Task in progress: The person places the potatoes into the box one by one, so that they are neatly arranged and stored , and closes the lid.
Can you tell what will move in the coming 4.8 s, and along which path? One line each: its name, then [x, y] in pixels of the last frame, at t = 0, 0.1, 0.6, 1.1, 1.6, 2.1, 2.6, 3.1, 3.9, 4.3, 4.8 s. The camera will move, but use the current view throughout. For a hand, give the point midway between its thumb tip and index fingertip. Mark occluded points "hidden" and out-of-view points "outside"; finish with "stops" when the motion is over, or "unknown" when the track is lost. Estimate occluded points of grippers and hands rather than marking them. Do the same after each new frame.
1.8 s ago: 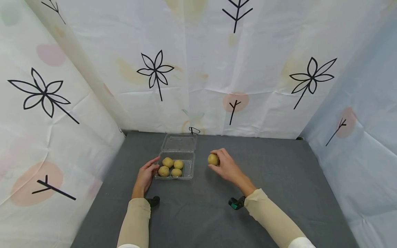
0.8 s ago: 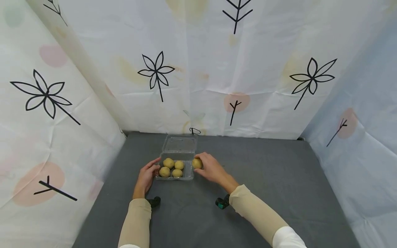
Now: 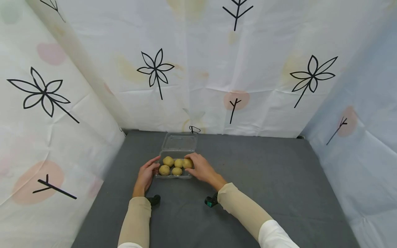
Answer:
right hand: [184, 165] [183, 165] [183, 167] [183, 167] [183, 167] [183, 166] [191, 157] [194, 152] stops

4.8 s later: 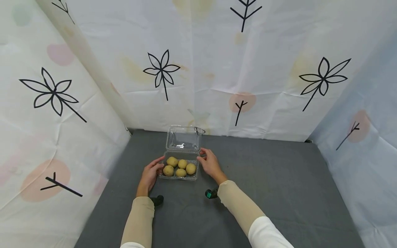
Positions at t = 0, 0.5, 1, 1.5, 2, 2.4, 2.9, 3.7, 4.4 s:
clear plastic box with hinged lid: [181, 158] [181, 159] [180, 161] [179, 162] [178, 165] stops
left hand: [162, 161] [162, 161] [162, 161] [162, 161] [162, 161] [161, 161] [157, 159] [158, 168] [159, 170]
right hand: [198, 153] [198, 154] [197, 155] [196, 155] [198, 155] [196, 157] [196, 160] [197, 163] [196, 166]

